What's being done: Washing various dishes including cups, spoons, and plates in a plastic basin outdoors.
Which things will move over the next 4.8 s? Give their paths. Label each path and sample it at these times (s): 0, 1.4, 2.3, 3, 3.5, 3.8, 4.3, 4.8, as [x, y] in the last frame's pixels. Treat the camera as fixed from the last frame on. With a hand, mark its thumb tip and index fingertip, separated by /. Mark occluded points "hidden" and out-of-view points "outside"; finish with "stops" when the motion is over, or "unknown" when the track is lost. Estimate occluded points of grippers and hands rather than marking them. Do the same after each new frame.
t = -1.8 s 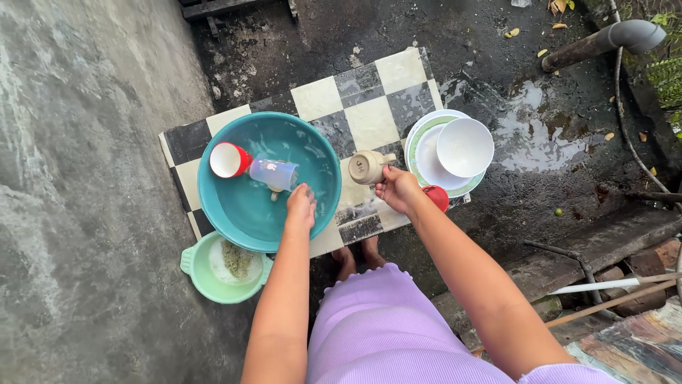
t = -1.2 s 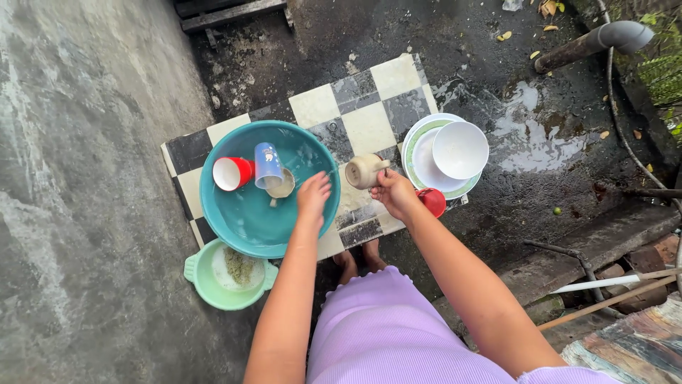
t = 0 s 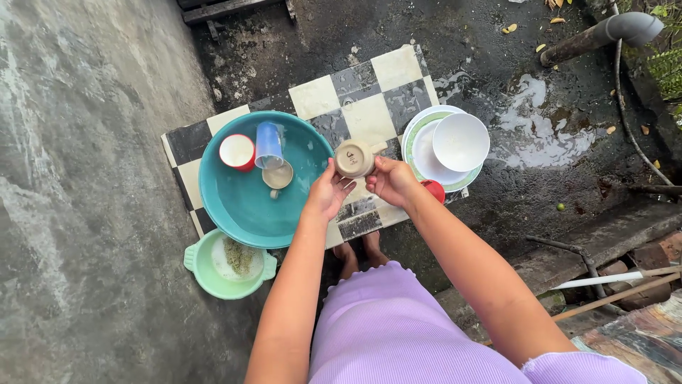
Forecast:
beige ceramic mug: [354, 159] [294, 191] stops
bunch of metal spoons: hidden hidden hidden [364, 168] [318, 170] [337, 163] [352, 147] [352, 145]
left hand: [329, 160]/[345, 159] [406, 187]/[409, 174] [401, 187]/[407, 178] [364, 176]/[362, 172] [322, 175]/[326, 176] [302, 177]/[299, 173] [333, 159]/[340, 153] [318, 155]/[328, 158]
right hand: [377, 155]/[369, 160] [425, 199]/[428, 186] [416, 194]/[417, 189] [361, 145]/[362, 143] [325, 185]/[315, 174] [342, 168]/[331, 161] [352, 157]/[343, 145] [352, 162]/[343, 138]

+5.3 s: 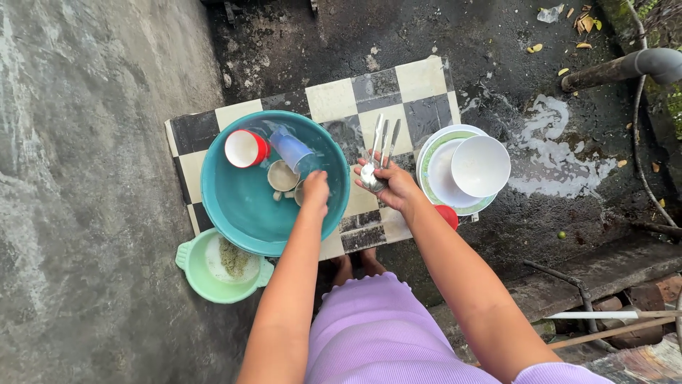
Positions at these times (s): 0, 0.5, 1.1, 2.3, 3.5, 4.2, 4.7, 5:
bunch of metal spoons: [377, 160] [378, 157] [375, 179] [378, 167] [374, 173] [384, 172] [378, 199] [383, 205]
left hand: [324, 172]/[321, 167] [365, 166]/[377, 166] [344, 162]/[354, 163] [310, 188]/[312, 184] [366, 184]/[362, 185] [348, 181]/[356, 180] [369, 185]/[375, 186] [377, 193]/[388, 199]
right hand: [377, 170]/[370, 152] [373, 167]/[366, 152] [374, 187]/[363, 177] [377, 175]/[368, 167] [369, 179]/[362, 172] [382, 181]/[376, 170] [381, 197]/[374, 198] [376, 211]/[371, 214]

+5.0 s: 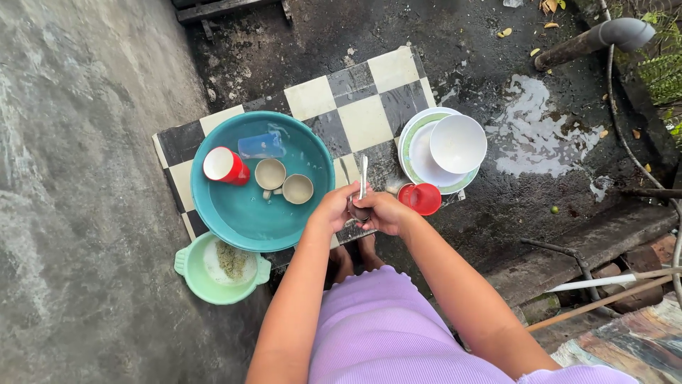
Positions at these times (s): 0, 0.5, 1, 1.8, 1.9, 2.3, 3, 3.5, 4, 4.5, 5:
bunch of metal spoons: [360, 192] [331, 200] [257, 202] [262, 198] stops
tall red plastic tumbler: [421, 198] [421, 198] [417, 201] [402, 173] [395, 168] [401, 160] stops
beige mug with brown rim: [397, 190] [397, 190] [397, 190] [406, 192] [407, 192] [412, 194] [377, 193] [356, 134] [353, 130] [349, 127] [348, 136]
left hand: [356, 183]/[368, 188] [332, 193]/[341, 191] [276, 202]/[270, 198] [344, 186]/[342, 179] [351, 188]/[350, 181] [352, 189]/[351, 184] [335, 189]/[336, 182] [286, 164]/[290, 166] [301, 139]/[307, 136] [310, 133]/[326, 135] [289, 147]/[296, 142]
right hand: [356, 200]/[352, 204] [358, 213]/[351, 212] [413, 220]/[421, 184] [397, 189]/[418, 151] [392, 185]/[404, 146] [406, 189]/[420, 182] [382, 203]/[384, 202] [372, 135]/[364, 138] [370, 130]/[359, 131] [361, 150]/[354, 143] [359, 134]/[356, 136]

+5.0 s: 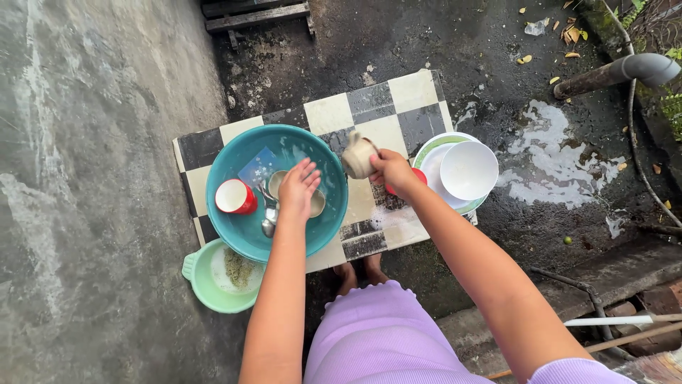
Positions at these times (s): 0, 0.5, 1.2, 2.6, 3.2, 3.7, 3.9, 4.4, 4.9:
tall red plastic tumbler: [415, 179] [415, 179] [415, 179] [415, 179] [415, 179] [395, 194] [384, 193] [354, 183] [357, 177]
beige mug with brown rim: [359, 157] [359, 167] [365, 160] [307, 180] [281, 167] stops
left hand: [300, 165]/[307, 160] [294, 174]/[309, 172] [288, 177]/[290, 173] [276, 229]/[280, 221] [299, 218]/[303, 211] [318, 204]/[320, 196] [317, 188]/[318, 179] [317, 214]/[320, 204] [308, 182]/[312, 182]
right hand: [371, 156]/[368, 157] [380, 188]/[369, 181] [382, 155]/[375, 161] [318, 174]/[321, 171] [356, 203]/[356, 186] [383, 210]/[412, 180] [373, 208]/[398, 174] [347, 201]/[360, 163] [356, 194]/[357, 155]

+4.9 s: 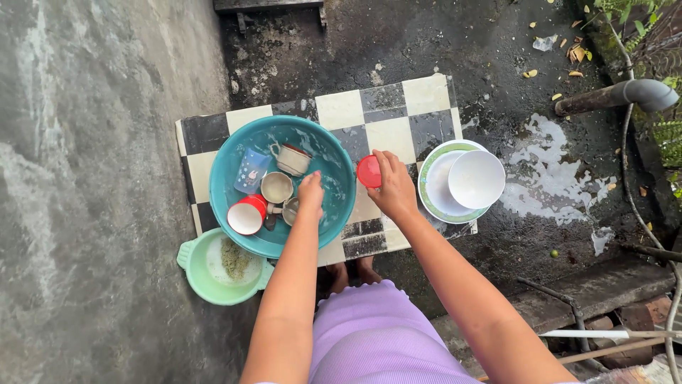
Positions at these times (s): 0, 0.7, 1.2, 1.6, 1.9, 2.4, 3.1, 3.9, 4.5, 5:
tall red plastic tumbler: [371, 172] [388, 161] [407, 156] [393, 154] [397, 152] [399, 152] [398, 163] [385, 155] [407, 151] [403, 157]
left hand: [317, 172]/[321, 173] [332, 165]/[339, 159] [313, 173]/[314, 169] [339, 148]/[354, 149] [345, 141]/[355, 140] [344, 149]/[356, 150] [327, 156]/[332, 152] [373, 146]/[386, 148] [318, 161]/[322, 159] [320, 161]/[331, 161]
right hand: [370, 189]/[375, 150] [397, 153]/[412, 135] [425, 129]/[402, 137] [430, 142]/[416, 144] [435, 142]/[419, 147] [395, 165]/[412, 127] [426, 137]/[414, 142] [386, 173]/[385, 135] [440, 134]/[420, 136] [441, 147]/[426, 147]

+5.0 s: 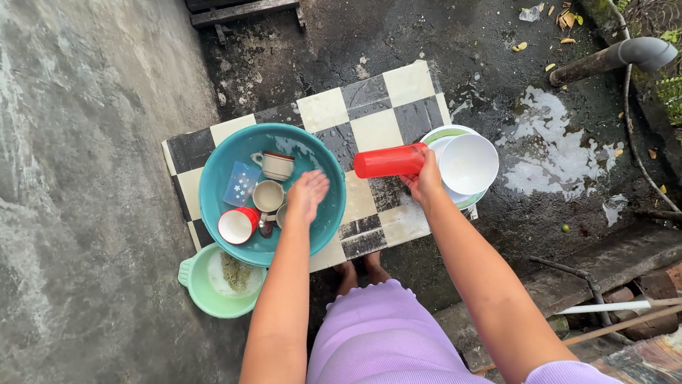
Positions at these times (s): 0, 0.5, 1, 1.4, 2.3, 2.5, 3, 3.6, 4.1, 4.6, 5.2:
tall red plastic tumbler: [390, 161] [388, 161] [383, 172] [389, 175] [340, 174] [302, 186] [265, 169] stops
left hand: [306, 174]/[318, 172] [323, 165]/[329, 159] [350, 167]/[361, 168] [355, 165]/[365, 158] [321, 221]/[326, 211] [295, 242]/[301, 232] [287, 241]/[285, 233] [280, 214]/[285, 209] [275, 206]/[290, 203] stops
right hand: [425, 149]/[411, 150] [421, 150]/[417, 148] [383, 192]/[387, 153] [393, 176]/[409, 143] [378, 171]/[358, 182] [332, 188]/[326, 199] [302, 234]/[291, 228] [276, 224]/[280, 218] [273, 226]/[284, 221] [279, 220]/[289, 218] [281, 214]/[291, 214]

